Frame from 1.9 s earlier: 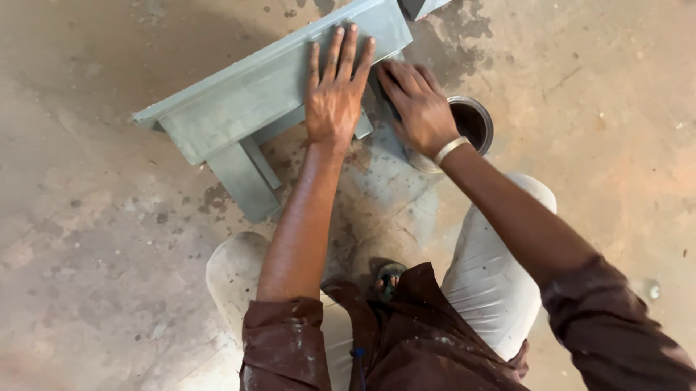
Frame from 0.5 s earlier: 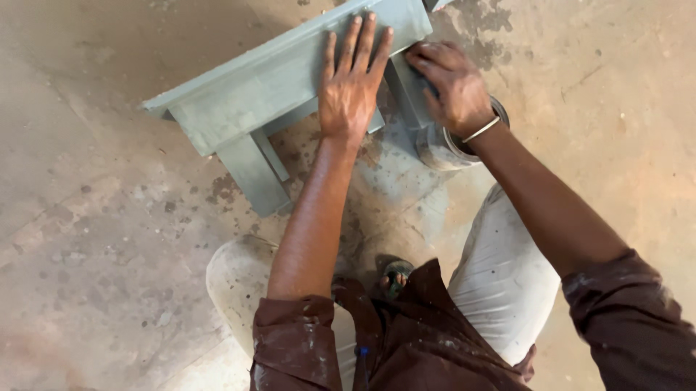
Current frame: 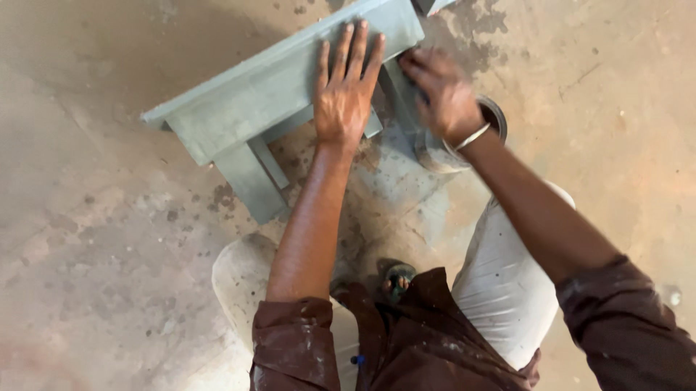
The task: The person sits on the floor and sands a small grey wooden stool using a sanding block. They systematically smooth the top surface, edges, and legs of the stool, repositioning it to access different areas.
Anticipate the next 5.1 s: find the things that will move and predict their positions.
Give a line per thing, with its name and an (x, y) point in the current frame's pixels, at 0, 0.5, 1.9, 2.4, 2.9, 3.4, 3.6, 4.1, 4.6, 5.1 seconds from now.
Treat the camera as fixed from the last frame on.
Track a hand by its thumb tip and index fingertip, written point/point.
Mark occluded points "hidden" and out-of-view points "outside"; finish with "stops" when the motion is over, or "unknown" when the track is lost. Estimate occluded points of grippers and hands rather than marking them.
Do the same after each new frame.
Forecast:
small grey wooden stool: (287, 98) (285, 100) (289, 95) (304, 97) (309, 102) (309, 102) (309, 102) (307, 107) (316, 107) (309, 108)
small dark sanding block: (409, 63) (414, 116) (429, 81) (498, 128) (471, 136) (436, 145) (371, 111) (381, 102) (393, 91) hidden
left hand: (361, 75)/(378, 32) (361, 76)/(376, 34) (365, 75)/(376, 34) (438, 92)/(399, 69) (441, 147)/(432, 114) (420, 149)/(426, 126) (381, 120)/(365, 102) (428, 69)/(388, 57) (451, 107)/(394, 89) (439, 79)/(389, 62)
right hand: (419, 106)/(406, 70) (420, 136)/(399, 94) (409, 134)/(429, 90) (509, 136)/(501, 126) (461, 123)/(460, 125) (443, 143)/(434, 138) (428, 61)/(423, 40) (436, 67)/(434, 29) (436, 66)/(439, 27) (437, 66)/(433, 30)

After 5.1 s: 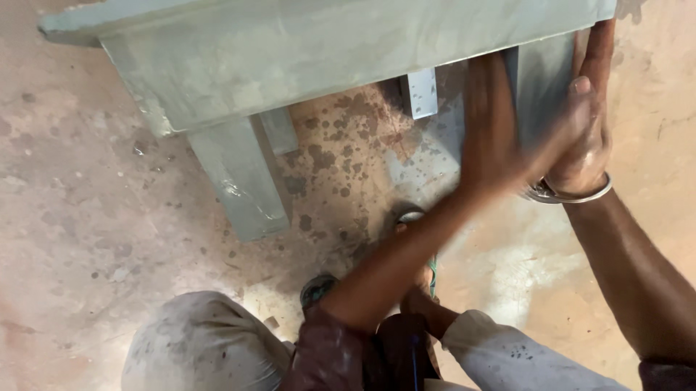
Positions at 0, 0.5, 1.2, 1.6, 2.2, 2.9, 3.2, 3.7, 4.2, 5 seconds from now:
small dark sanding block: hidden hidden hidden (481, 77) (481, 106) (481, 137) (486, 128) hidden hidden hidden
left hand: (583, 127)/(510, 51) (568, 108)/(519, 57) (568, 156)/(495, 89) (540, 162)/(476, 109) (519, 153)/(472, 109) (520, 156)/(476, 141) (546, 169)/(476, 134) (558, 171)/(482, 107) (594, 180)/(511, 92) (573, 143)/(511, 66)
right hand: (587, 97)/(607, 24) (578, 99)/(606, 20) (583, 91)/(603, 20) (580, 93)/(600, 23) (583, 95)/(604, 23) (574, 91)/(592, 16) (570, 83)/(585, 10) (573, 93)/(595, 17) (630, 82)/(598, 18) (619, 81)/(583, 25)

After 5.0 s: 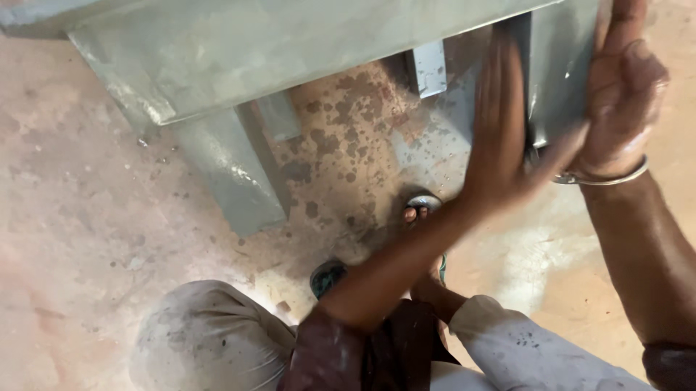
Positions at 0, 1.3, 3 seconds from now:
small grey wooden stool: (353, 33) (348, 33) outside
left hand: (590, 121)/(520, 35) (558, 95)/(499, 49) outside
right hand: (645, 47)/outside (549, 133)/(542, 121) (369, 45)/outside

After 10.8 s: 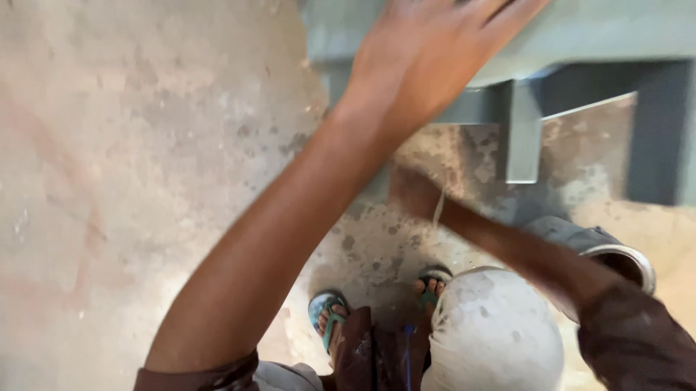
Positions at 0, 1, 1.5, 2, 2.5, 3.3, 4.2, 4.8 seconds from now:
small grey wooden stool: (511, 54) (512, 130) (527, 136) (526, 124) (508, 125) (513, 122) (499, 69) (645, 50)
small dark sanding block: hidden (578, 243) (673, 129) hidden hidden hidden (568, 248) hidden
left hand: (465, 35)/outside (637, 203)/(682, 108) (370, 113)/(336, 22) (301, 74)/(307, 29) (297, 83)/(289, 26) (543, 195)/(564, 114) (676, 198)/(615, 120) (474, 152)/(500, 84)
right hand: (371, 176)/(358, 147) (601, 249)/(580, 238) (690, 139)/outside (462, 87)/(432, 28) (385, 91)/(346, 23) (608, 133)/(634, 84) (578, 260)/(570, 242) (540, 229)/(535, 217)

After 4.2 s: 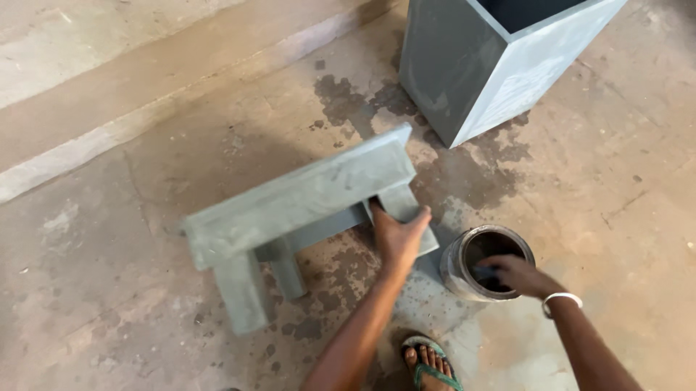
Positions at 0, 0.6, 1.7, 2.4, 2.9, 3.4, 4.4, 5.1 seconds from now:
small grey wooden stool: (310, 212) (316, 180) (317, 197) (301, 194) (310, 187) (327, 185) (326, 184) (318, 181)
small dark sanding block: (486, 273) hidden (513, 259) (301, 191) (282, 199) (275, 206) (258, 219) (318, 169)
left hand: (430, 209)/(384, 195) (269, 260)/(275, 225) (290, 276)/(231, 260) (263, 242)/(232, 204) (274, 237)/(221, 217) (278, 234)/(221, 220) (277, 232)/(217, 220) (274, 226)/(218, 221)
right hand: (498, 276)/(484, 268) (472, 274)/(464, 268) (504, 257)/(496, 245) (318, 211)/(292, 193) (310, 244)/(286, 212) (289, 249)/(274, 204) (268, 265)/(264, 224) (320, 211)/(304, 166)

